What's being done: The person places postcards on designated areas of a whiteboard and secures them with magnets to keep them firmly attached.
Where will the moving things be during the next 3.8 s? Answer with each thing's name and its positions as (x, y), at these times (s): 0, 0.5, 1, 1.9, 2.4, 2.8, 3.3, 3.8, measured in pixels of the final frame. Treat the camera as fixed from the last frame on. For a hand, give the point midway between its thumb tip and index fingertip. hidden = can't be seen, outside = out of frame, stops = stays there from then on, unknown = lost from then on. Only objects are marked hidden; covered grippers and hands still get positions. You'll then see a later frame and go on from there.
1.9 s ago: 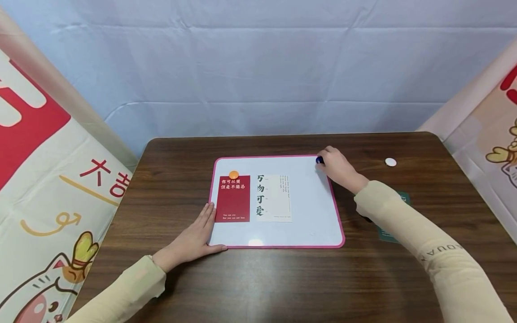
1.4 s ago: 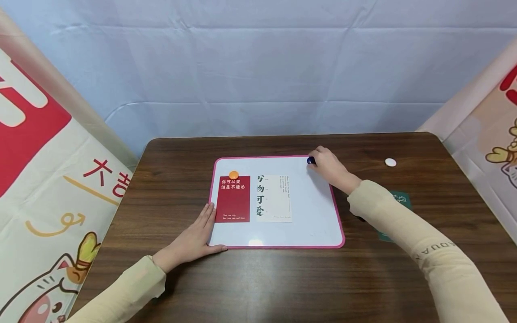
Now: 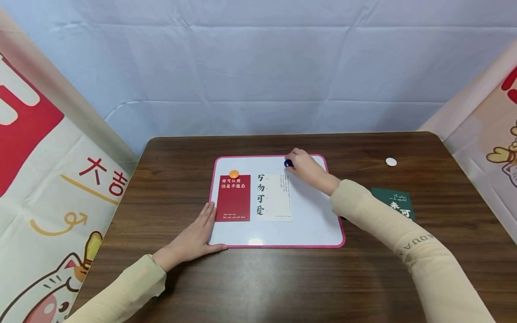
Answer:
blue round magnet: (288, 163) (280, 166) (275, 169) (272, 173) stops
right hand: (291, 163) (283, 167) (277, 171) (276, 175) (283, 174) (294, 176) (307, 178) (320, 177)

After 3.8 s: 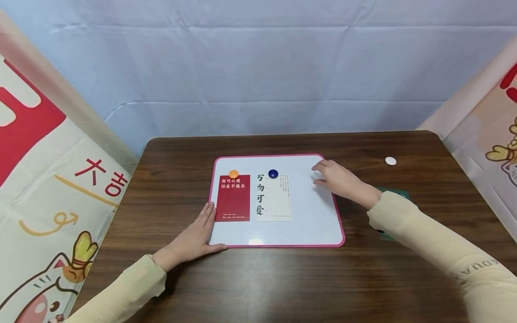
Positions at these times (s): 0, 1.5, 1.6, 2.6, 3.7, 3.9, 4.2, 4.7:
green postcard: (396, 192) (396, 192) (396, 192) (396, 192) hidden hidden (396, 214) (395, 213)
right hand: (320, 177) (360, 182) (362, 183) (390, 191) unknown

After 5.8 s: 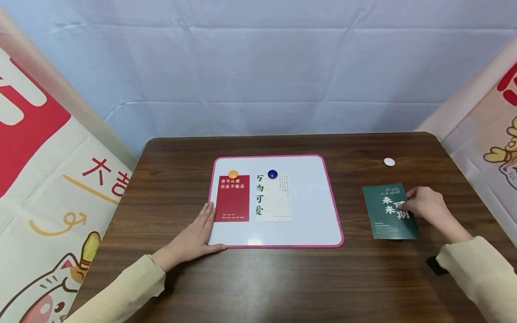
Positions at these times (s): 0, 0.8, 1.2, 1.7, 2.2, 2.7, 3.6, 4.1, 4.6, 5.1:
green postcard: (390, 211) (383, 204) (378, 201) (368, 196) (359, 192) (348, 188) (332, 187) (324, 189) (317, 191) (313, 193)
right hand: (409, 204) (398, 192) (391, 187) (381, 183) (372, 179) (362, 176) (348, 176) (341, 178) (334, 179) (330, 182)

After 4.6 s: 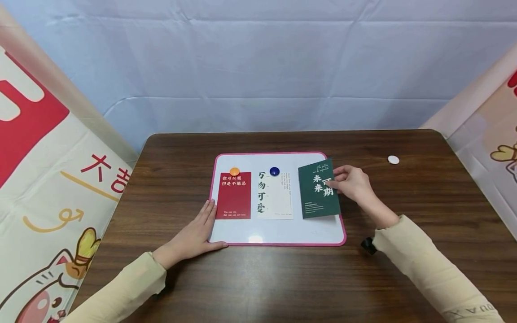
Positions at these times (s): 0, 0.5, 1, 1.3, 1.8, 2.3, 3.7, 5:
right hand: (337, 178) (333, 181) (334, 183) (334, 185) (334, 188) (334, 189) (334, 188) (357, 167)

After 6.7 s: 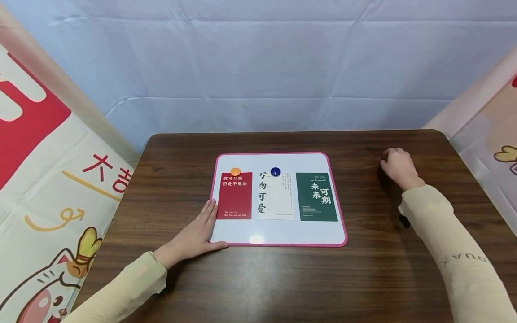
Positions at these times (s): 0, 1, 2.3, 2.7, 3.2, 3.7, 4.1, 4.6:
white round magnet: hidden hidden (382, 162) (377, 162) (370, 161) (361, 159) (354, 159) (346, 159)
right hand: (389, 158) (397, 160) (389, 160) (384, 160) (376, 159) (367, 159) (360, 158) (352, 158)

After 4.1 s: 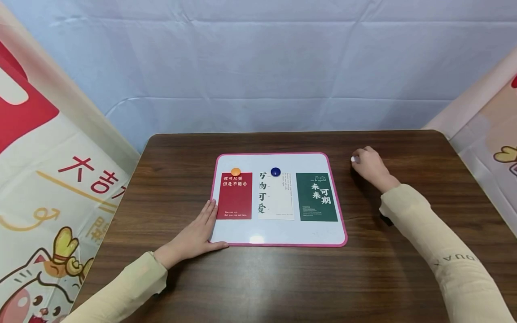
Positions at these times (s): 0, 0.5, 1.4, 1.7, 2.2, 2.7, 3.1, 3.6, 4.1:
white round magnet: (354, 159) (346, 159) (332, 161) (327, 162) (319, 164) (315, 166) (312, 169) stops
right hand: (360, 158) (352, 158) (338, 161) (333, 161) (324, 163) (320, 166) (317, 169) stops

